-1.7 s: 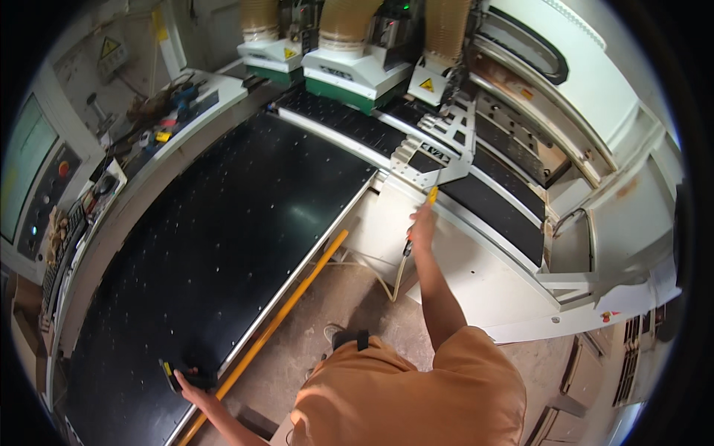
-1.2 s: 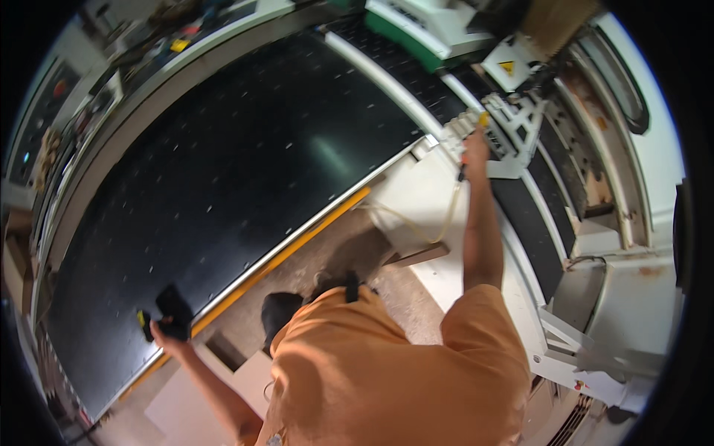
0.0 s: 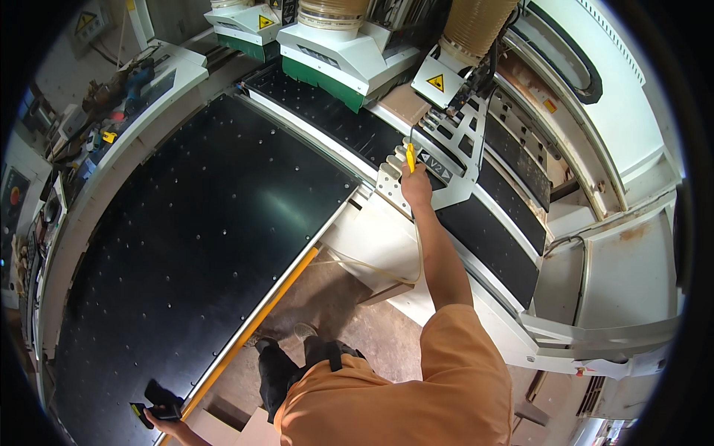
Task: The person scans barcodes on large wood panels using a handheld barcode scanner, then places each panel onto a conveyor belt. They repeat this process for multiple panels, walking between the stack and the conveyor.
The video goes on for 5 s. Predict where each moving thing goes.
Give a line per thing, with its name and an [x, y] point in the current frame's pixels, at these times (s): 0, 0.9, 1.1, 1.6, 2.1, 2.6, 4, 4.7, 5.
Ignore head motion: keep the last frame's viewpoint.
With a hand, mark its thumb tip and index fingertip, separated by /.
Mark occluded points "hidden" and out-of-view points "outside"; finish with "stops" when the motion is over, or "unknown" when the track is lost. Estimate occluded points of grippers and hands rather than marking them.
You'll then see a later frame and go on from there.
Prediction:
black handheld barcode scanner: [152, 414] [161, 403] [158, 402] [168, 390] [165, 391] [166, 391] [164, 406] [181, 385] [221, 358]
yellow air blow gun: [411, 159] [421, 155] [418, 142] hidden hidden hidden [406, 157] [409, 154] [410, 153]
left hand: [143, 411]/[152, 407] [154, 401]/[157, 395] [155, 398]/[160, 395] [170, 386]/[172, 383] [168, 387]/[168, 384] [169, 386]/[167, 383] [161, 399]/[167, 400] [185, 381]/[190, 384] [231, 356]/[227, 352]
right hand: [404, 164]/[417, 169] [413, 162]/[414, 154] [406, 150]/[408, 146] [353, 137]/[356, 135] [346, 135]/[349, 136] [386, 143]/[389, 147] [401, 167]/[412, 168] [403, 164]/[415, 164] [404, 164]/[416, 164]

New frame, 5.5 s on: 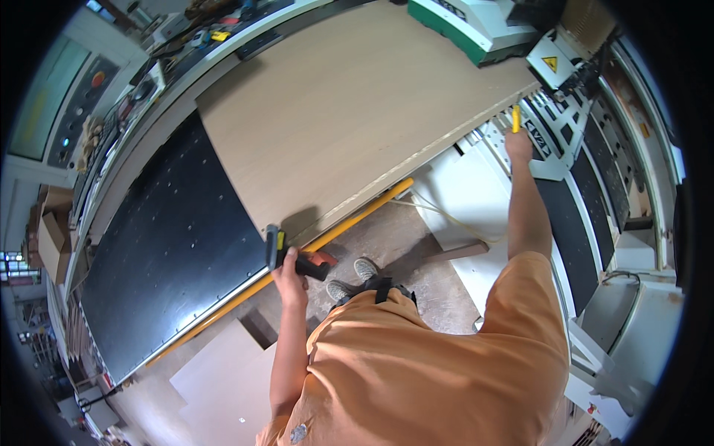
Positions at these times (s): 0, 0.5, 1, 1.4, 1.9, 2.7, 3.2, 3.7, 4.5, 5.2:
black handheld barcode scanner: [284, 253] [281, 258] [284, 254] [326, 283] [362, 361] [322, 347] [265, 298] [231, 298] [202, 315] [160, 337]
yellow air blow gun: [515, 120] [512, 121] [512, 155] [535, 248] [447, 194] [500, 186] [498, 185] [493, 200] [380, 211] [320, 261]
large grooved wood panel: [351, 117] [351, 117] [351, 117] [351, 117] [351, 117] [351, 117] [351, 117] [351, 117] [351, 117] [156, 275]
left hand: [291, 249]/[297, 252] [288, 252]/[295, 256] [292, 250]/[299, 251] [331, 293]/[342, 281] [340, 385]/[379, 349] [313, 375]/[338, 345] [269, 305]/[278, 301] [234, 293]/[242, 293] [202, 310]/[211, 310] [158, 334]/[167, 334]
right hand: [508, 128]/[519, 132] [507, 127]/[516, 133] [507, 160]/[496, 167] [537, 250]/[520, 244] [451, 200]/[437, 213] [495, 189]/[483, 190] [492, 186]/[479, 189] [488, 193]/[480, 192] [381, 202]/[385, 198] [248, 283]/[225, 257]

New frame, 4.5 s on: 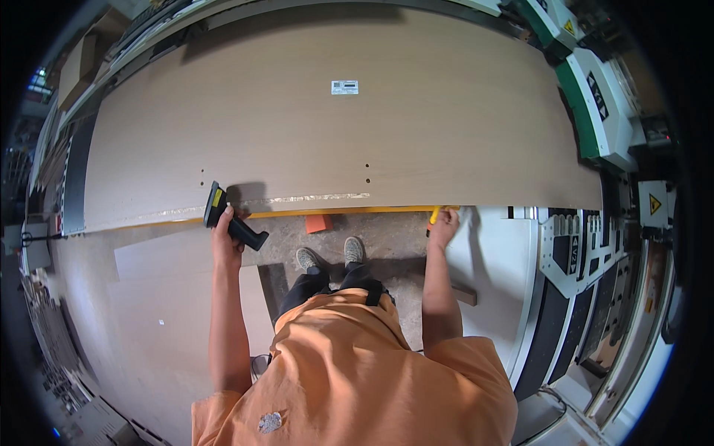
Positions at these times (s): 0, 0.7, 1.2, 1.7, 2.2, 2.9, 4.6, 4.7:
black handheld barcode scanner: [224, 213] [153, 210] [128, 212] [129, 219] [138, 278] [128, 305] [190, 352] [201, 364]
yellow air blow gun: [435, 215] [393, 232] [393, 232] [393, 232] hidden hidden hidden hidden
large grooved wood panel: [340, 117] [202, 136] [171, 138] [173, 139] [161, 186] [174, 212] [112, 245] [116, 255]
left hand: [230, 208]/[236, 212] [154, 207]/[163, 211] [128, 207]/[137, 211] [129, 215]/[135, 214] [140, 278]/[144, 274] [127, 303]/[131, 300] [177, 345]/[185, 337] [191, 357]/[199, 348]
right hand: [443, 209]/[446, 208] [301, 209]/[300, 170] [258, 209]/[235, 178] [257, 222]/[228, 198] [243, 266]/[229, 234] [185, 82]/[203, 70] [33, 126]/[38, 123] [30, 123]/[29, 130]

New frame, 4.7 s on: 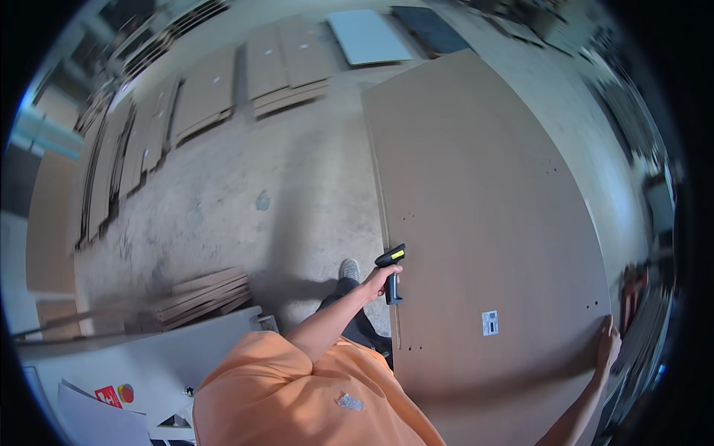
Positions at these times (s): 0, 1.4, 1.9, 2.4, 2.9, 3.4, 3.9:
black handheld barcode scanner: [392, 265] [79, 285] [70, 266] [69, 247] [66, 232] [63, 223] [60, 233]
large grooved wood panel: [491, 290] [55, 256] [48, 235] [56, 213] [55, 195] [50, 187] [46, 195]
left hand: [402, 268]/[398, 279] [79, 284]/[81, 287] [70, 263]/[71, 267] [68, 245]/[70, 248] [66, 231]/[67, 234] [63, 224]/[64, 226] [59, 233]/[61, 235]
right hand: [608, 329]/[608, 320] [65, 188]/[73, 184] [71, 181]/[77, 179] [91, 177]/[97, 178] [91, 175]/[96, 179] [83, 200]/[86, 208] [78, 207]/[81, 214]

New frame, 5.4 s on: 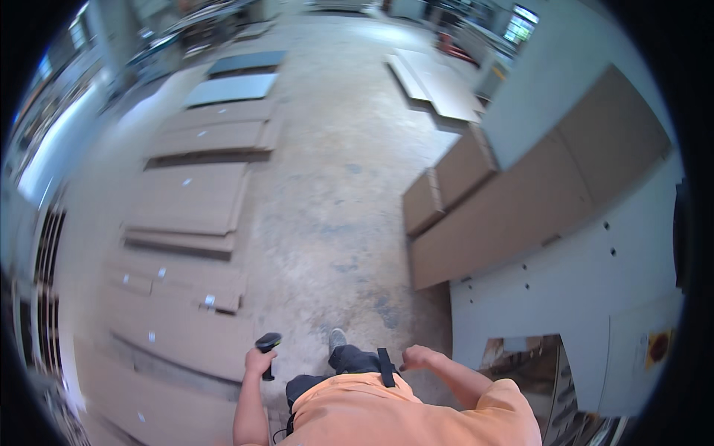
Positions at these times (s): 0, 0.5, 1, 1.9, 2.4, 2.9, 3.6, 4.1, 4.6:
black handheld barcode scanner: [268, 348] [264, 289] [351, 129] [349, 97] [394, 68] [394, 72] [394, 77] [409, 67] [418, 62]
large plain wood panel: [443, 84] [443, 84] [443, 84] [443, 84] [443, 84] [443, 84] [424, 94] [448, 73] [458, 58]
left hand: [275, 355]/[268, 353] [273, 291]/[262, 295] [353, 131]/[346, 135] [352, 98]/[346, 100] [396, 69]/[394, 70] [363, 85]/[356, 87] [397, 78]/[395, 78] [411, 67]/[411, 70] [420, 62]/[419, 64]
right hand: [402, 369]/[407, 365] [423, 304]/[422, 303] [416, 179]/[416, 181] [423, 99]/[421, 101] [440, 103]/[439, 105] [426, 111]/[426, 115] [447, 119]/[448, 122] [508, 86]/[511, 93] [520, 67]/[521, 73]

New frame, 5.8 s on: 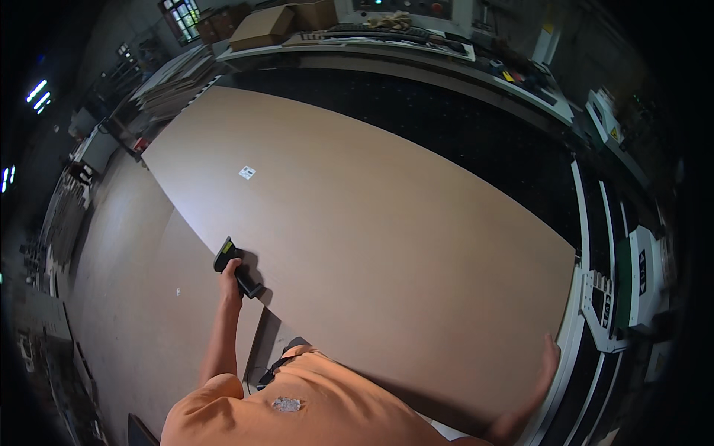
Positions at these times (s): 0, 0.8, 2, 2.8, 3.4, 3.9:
black handheld barcode scanner: [232, 263] [322, 198] [313, 174] [322, 170] [328, 173] [293, 277]
large plain wood panel: [346, 234] [430, 146] [424, 120] [410, 108] [393, 105] [358, 110]
left hand: [238, 262]/[242, 264] [326, 198]/[323, 209] [321, 172]/[320, 183] [331, 167]/[330, 179] [339, 176]/[338, 184] [302, 283]/[298, 289]
right hand: [548, 332]/[544, 334] [494, 227]/[511, 220] [548, 228]/[550, 225] [552, 230]/[552, 228] [536, 229]/[538, 226] [425, 223]/[438, 205]

